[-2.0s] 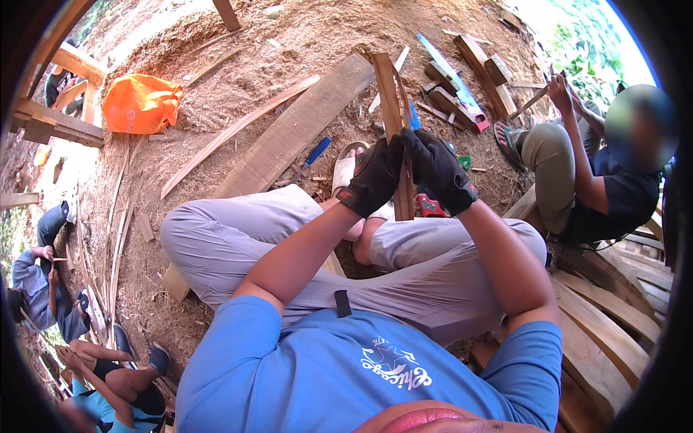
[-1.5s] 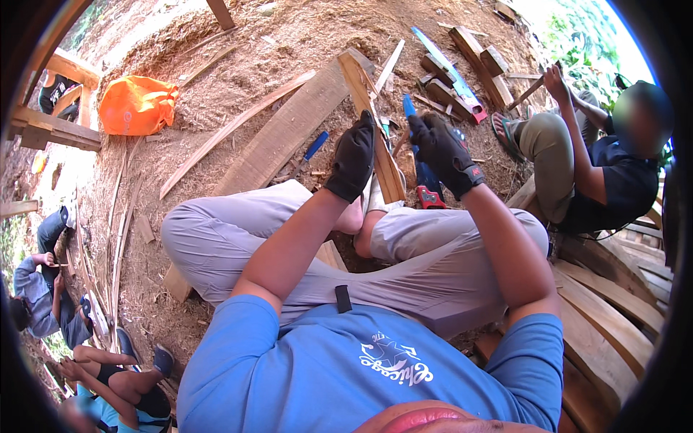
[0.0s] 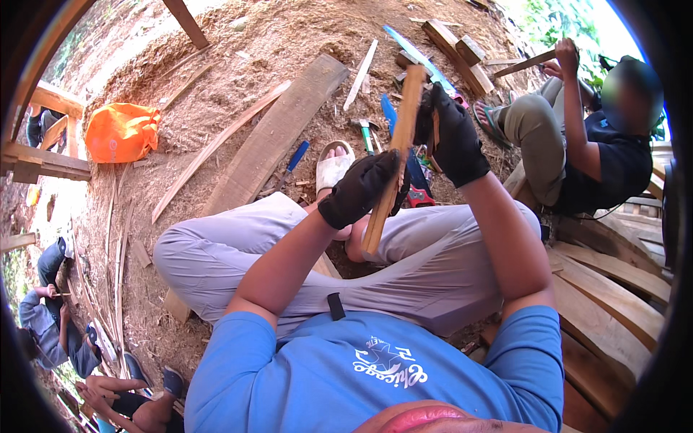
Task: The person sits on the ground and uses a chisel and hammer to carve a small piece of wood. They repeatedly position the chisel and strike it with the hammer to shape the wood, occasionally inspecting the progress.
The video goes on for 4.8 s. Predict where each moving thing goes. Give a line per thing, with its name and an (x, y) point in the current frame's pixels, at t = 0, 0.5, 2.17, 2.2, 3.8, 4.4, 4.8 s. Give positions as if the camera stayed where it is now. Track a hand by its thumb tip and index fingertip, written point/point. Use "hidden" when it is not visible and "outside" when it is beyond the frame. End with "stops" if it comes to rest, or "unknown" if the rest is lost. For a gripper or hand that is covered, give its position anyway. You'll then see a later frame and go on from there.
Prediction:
short wooden stick: (398, 152) (357, 135) hidden hidden (273, 124) (237, 156) (182, 207)
blue-handled chisel: (291, 167) (291, 167) (291, 167) (291, 167) (291, 167) (291, 167) (302, 150)
left hand: (391, 156)/(399, 175) (353, 128)/(364, 147) (405, 204)/(371, 191) (404, 216)/(368, 197) (246, 168)/(228, 165) (243, 182)/(235, 169) (306, 161)/(298, 158)
right hand: (437, 91)/(419, 99) (386, 128)/(388, 130) (450, 93)/(430, 98) (460, 87)/(435, 91) (343, 82)/(346, 73) (426, 119)/(430, 111) (408, 176)/(416, 165)

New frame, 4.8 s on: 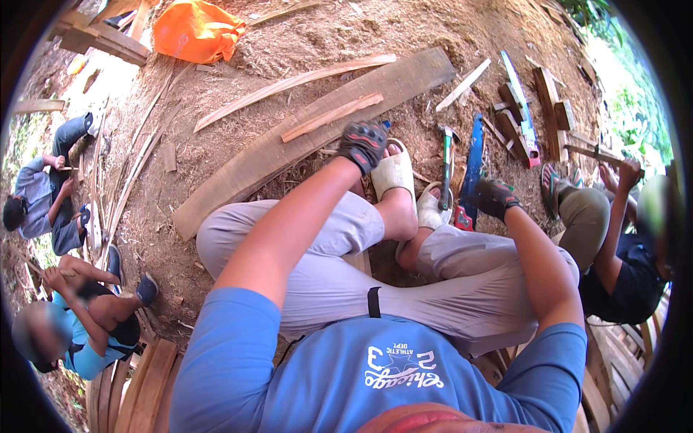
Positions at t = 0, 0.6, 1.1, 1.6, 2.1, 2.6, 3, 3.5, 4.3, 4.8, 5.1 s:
short wooden stick: (332, 117) (332, 117) (332, 117) (332, 117) (332, 117) (326, 115) (326, 116) (326, 124) (314, 149) (318, 140) (323, 114)
blue-handled chisel: (381, 128) (364, 113) (344, 97) (266, 110) (273, 102) (260, 99) (243, 113) (260, 98) (273, 86) (274, 81) (265, 82)
green-handled claw hammer: (446, 165) (446, 159) (449, 153) (446, 139) (435, 143) (418, 148) stops
left hand: (381, 141)/(373, 133) (383, 138)/(379, 132) (355, 89)/(341, 89) (242, 73)/(246, 69) (242, 62)/(247, 61) (235, 70)/(238, 67) (227, 63)/(227, 70) (233, 67)/(234, 69) (278, 63)/(268, 66) (280, 62)/(270, 64) (264, 60)/(256, 62)
right hand: (466, 201)/(475, 194) (437, 195)/(446, 195) (453, 192)/(454, 186) (447, 153)/(452, 155) (394, 120)/(394, 101) (346, 121)/(342, 108) (341, 114)/(337, 106) (331, 135)/(340, 133) (315, 156)/(323, 169) (319, 143)/(322, 155) (333, 123)/(341, 126)

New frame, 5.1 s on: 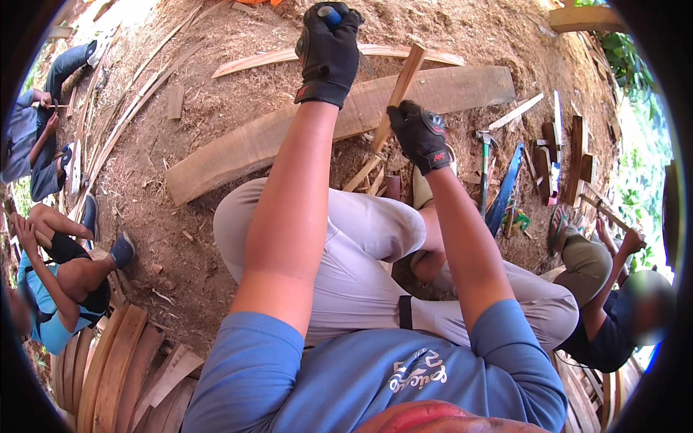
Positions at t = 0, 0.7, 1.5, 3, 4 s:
blue-handled chisel: (344, 38) (328, 43) (334, 57) (354, 63) (352, 72)
green-handled claw hammer: (484, 171) (484, 171) (484, 171) (518, 177) (541, 159)
left hand: (354, 12)/(340, 11) (323, 3)/(319, 5) (325, 9)/(324, 18) (365, 36)/(364, 40) (367, 41)/(362, 46)
right hand: (394, 109)/(398, 114) (431, 116)/(440, 97) (438, 109)/(436, 95) (525, 197)/(529, 199) (552, 182)/(554, 180)

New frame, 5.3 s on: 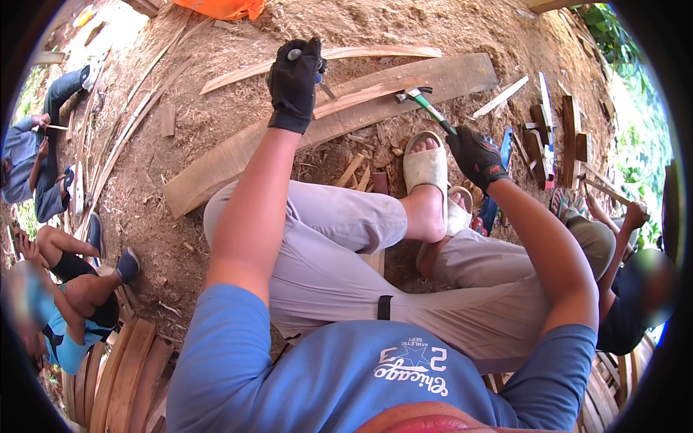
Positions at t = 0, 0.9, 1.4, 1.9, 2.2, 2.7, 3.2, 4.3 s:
blue-handled chisel: (314, 76) (295, 92) (297, 92) stops
left hand: (313, 42)/(313, 49) (296, 60)/(297, 70) (300, 63)/(300, 74) (305, 64)/(305, 76) stops

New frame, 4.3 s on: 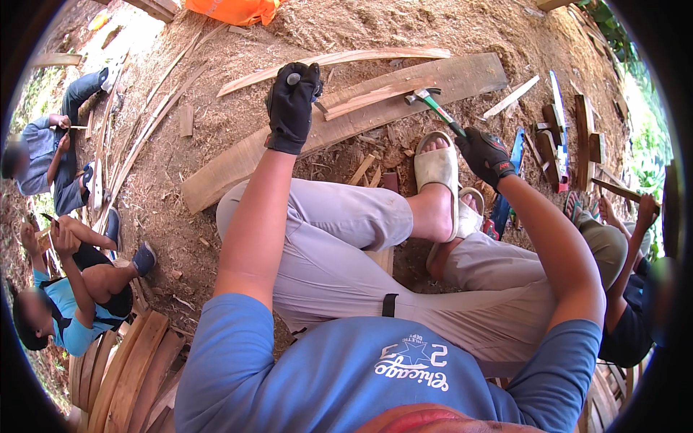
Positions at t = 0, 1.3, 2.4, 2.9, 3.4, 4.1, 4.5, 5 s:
blue-handled chisel: (310, 94) (319, 83) (310, 90) (321, 86) (319, 87) (315, 89) (318, 89) (321, 92)
green-handled claw hammer: (448, 120) (363, 86) (379, 41) (377, 89) (383, 49) (449, 1) (424, 30) (423, 107)
left hand: (314, 66)/(314, 77) (329, 78)/(327, 75) (323, 89)/(321, 89) (326, 89)/(332, 91) (324, 88)/(329, 87) (325, 86)/(324, 93) (324, 87)/(327, 94) (321, 88)/(321, 99)
right hand: (461, 138)/(467, 140) (397, 124)/(398, 100) (397, 115)/(401, 81) (406, 138)/(408, 113) (399, 124)/(401, 109) (417, 96)/(429, 72) (415, 99)/(427, 82) (437, 130)/(443, 130)

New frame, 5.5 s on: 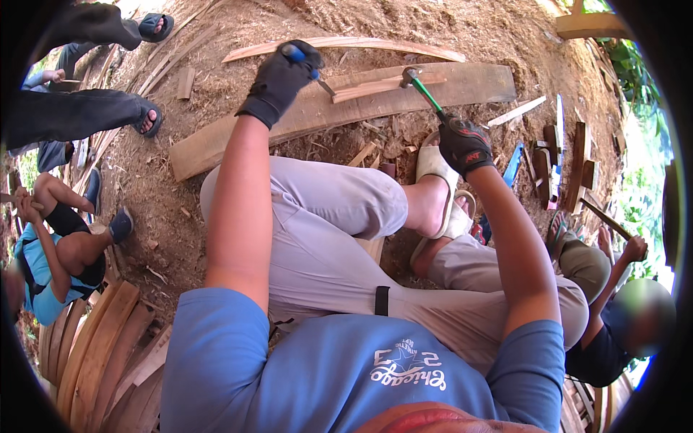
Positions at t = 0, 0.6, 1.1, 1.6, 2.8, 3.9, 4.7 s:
short wooden stick: (388, 84) (388, 84) (388, 84) (388, 84) (443, 109) (414, 109) (392, 88)
blue-handled chisel: (313, 73) (361, 48) (292, 80) (303, 94) (387, 105) (366, 107) (326, 82)
green-handled claw hammer: (433, 104) (432, 105) (433, 104) (428, 133) (455, 138) (455, 138) (435, 136)
left hand: (311, 57)/(314, 56) (378, 44)/(368, 39) (329, 73)/(318, 62) (336, 96)/(332, 85) (403, 120)/(401, 125) (378, 123)/(370, 118) (342, 93)/(326, 90)
right hand: (446, 128)/(449, 128) (444, 132)/(444, 128) (442, 133)/(442, 126) (441, 143)/(446, 146) (400, 125)/(408, 156) (398, 145)/(400, 152) (447, 142)/(449, 139)

